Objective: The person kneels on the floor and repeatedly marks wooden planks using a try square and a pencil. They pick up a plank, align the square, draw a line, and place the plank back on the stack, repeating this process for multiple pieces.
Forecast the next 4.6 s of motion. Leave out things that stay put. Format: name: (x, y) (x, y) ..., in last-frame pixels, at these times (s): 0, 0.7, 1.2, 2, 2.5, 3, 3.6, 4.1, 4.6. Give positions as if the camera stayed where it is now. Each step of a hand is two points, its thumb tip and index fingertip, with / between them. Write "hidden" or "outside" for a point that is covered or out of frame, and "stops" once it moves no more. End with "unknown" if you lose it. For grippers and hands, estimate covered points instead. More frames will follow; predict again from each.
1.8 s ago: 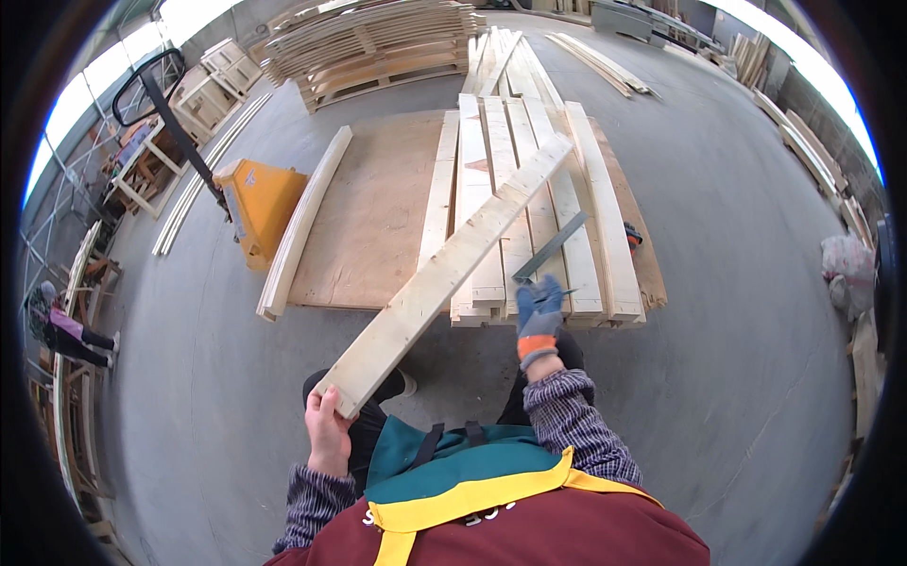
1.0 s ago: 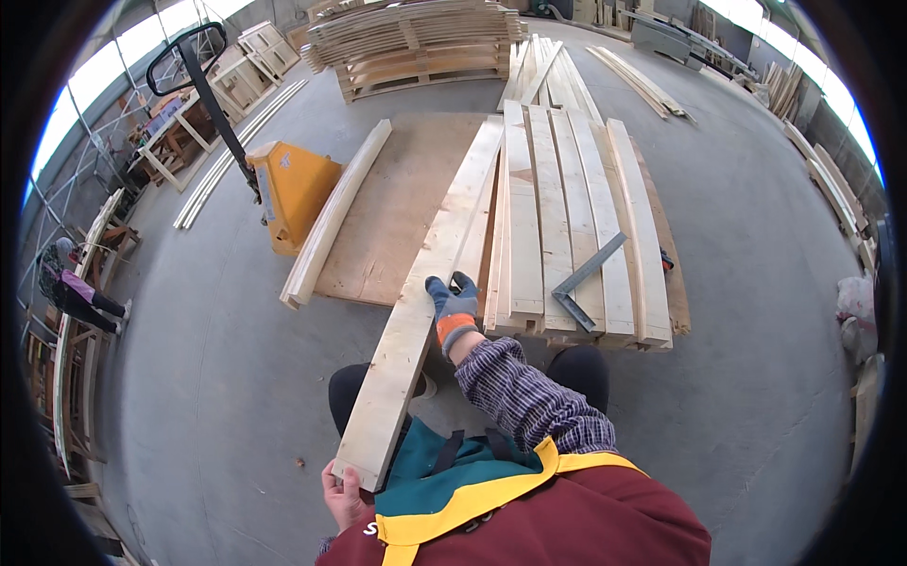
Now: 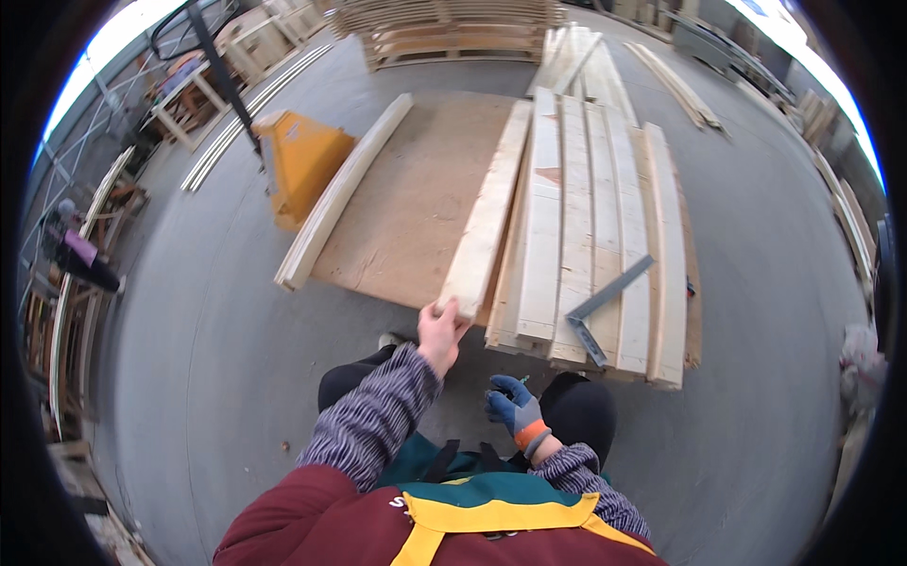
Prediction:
pale wooden plank: (340, 184) (335, 192) (371, 184) (402, 344) (526, 276) (535, 274) (539, 276) (520, 293) (513, 301)
green pencil: (519, 383) (504, 396) (496, 387) (540, 321) (569, 274) (622, 331) (619, 332) (623, 323) (611, 318)
left hand: (451, 303)/(444, 303) (300, 286)/(277, 276) (375, 260)/(369, 268) (375, 503)/(385, 491) (441, 398)/(447, 394) (450, 410)/(451, 404) (433, 408)/(445, 394) (436, 424)/(443, 398) (433, 420)/(440, 389)
right hand: (490, 395)/(491, 381) (482, 414)/(484, 403) (470, 407)/(471, 394) (407, 332)/(413, 326) (519, 278)/(545, 268) (590, 330)/(599, 319) (588, 332)/(594, 322) (584, 327)/(598, 317) (578, 338)/(592, 321)

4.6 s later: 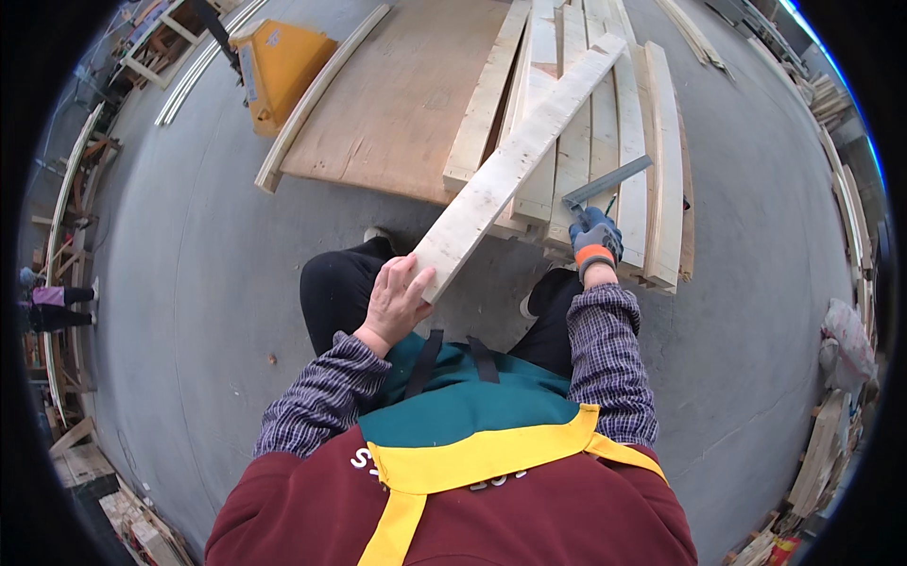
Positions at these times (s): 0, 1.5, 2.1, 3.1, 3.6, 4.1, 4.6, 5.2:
pale wooden plank: (513, 163) (489, 138) (479, 149) (478, 150) (476, 152) stops
metal try square: (602, 184) (371, 227) (375, 230) (370, 232) stops
green pencil: (608, 209) (453, 214) hidden hidden hidden hidden (442, 256) (429, 250)
left hand: (426, 306)/(433, 266) (409, 255)/(403, 243) (403, 267)/(391, 251) (409, 265)/(395, 251) (400, 263)/(392, 249) (407, 257)/(393, 251) stops
right hand: (574, 226)/(587, 211) (466, 246)/(445, 234) (444, 254)/(442, 255) (437, 256)/(435, 256) (436, 255)/(435, 255) (456, 256)/(458, 249) (435, 252)/(431, 244) (423, 247)/(421, 243)

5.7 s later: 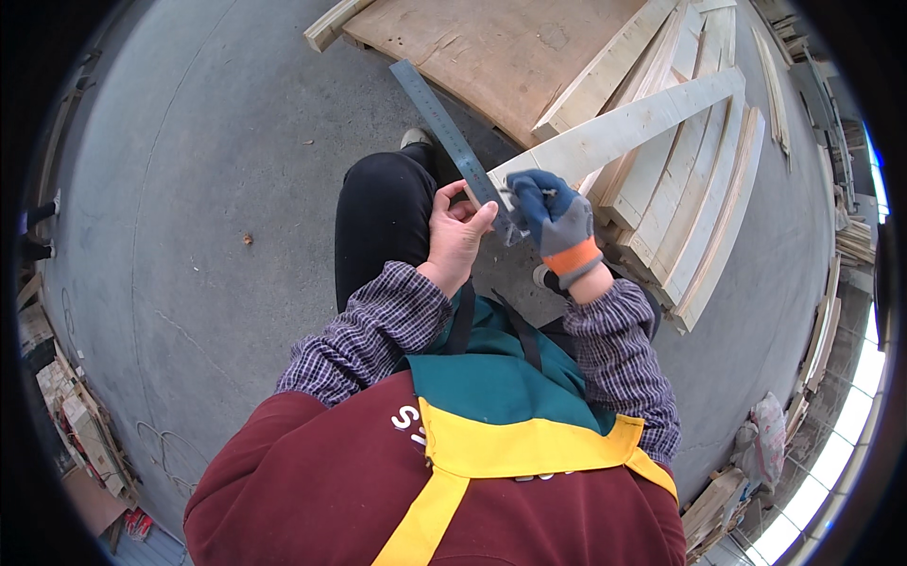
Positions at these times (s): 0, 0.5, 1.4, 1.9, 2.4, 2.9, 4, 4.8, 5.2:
pale wooden plank: (615, 132) (621, 128) (666, 135) (680, 125) (779, 327) hidden (672, 156) (648, 131) (644, 133)
metal try square: (462, 154) (459, 148) (754, 276) (733, 254) (748, 292) (748, 292) (683, 222) (576, 147) (546, 147)
green pencil: (522, 191) (504, 164) (642, 202) (688, 220) (725, 102) hidden (682, 247) (611, 195) (587, 195)
left hand: (493, 204)/(472, 185) (492, 205)/(470, 185) (476, 182)/(469, 175) (345, 151)/(337, 138) unknown
right hand: (522, 187)/(516, 180) (501, 165)/(497, 145) (680, 238)/(705, 221) (644, 227)/(675, 208) (630, 148)/(710, 97) unknown

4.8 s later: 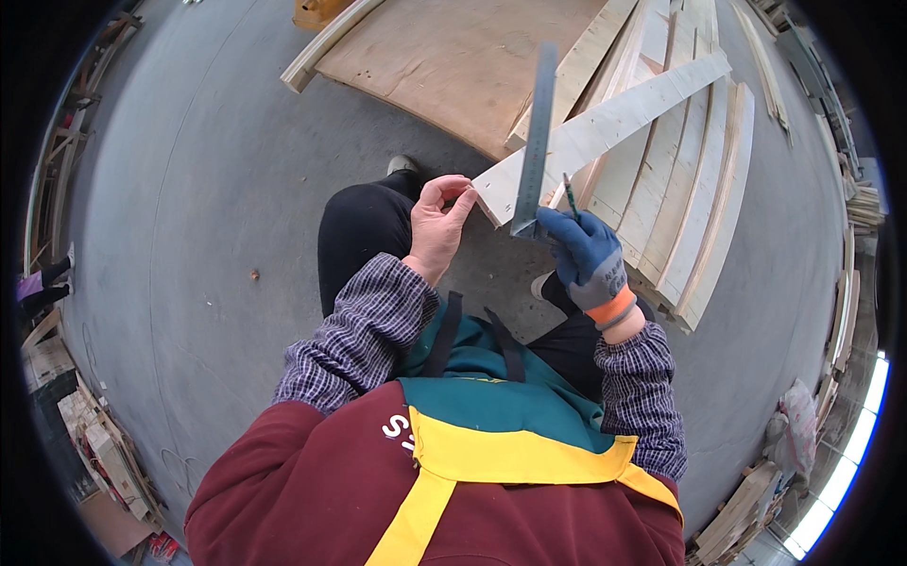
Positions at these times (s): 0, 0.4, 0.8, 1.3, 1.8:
metal try square: (536, 153) (508, 158) (467, 161) stops
green pencil: (571, 198) (550, 201) (535, 194) (528, 228) (553, 239)
left hand: (473, 194)/(467, 182) (462, 194)/(464, 194) (487, 183)/(482, 173) (488, 186)/(488, 180) (488, 186)/(488, 176)
right hand: (571, 247)/(548, 216) (557, 242)/(533, 220) (556, 228)/(526, 211) (544, 224)/(555, 218) (565, 239)/(555, 235)

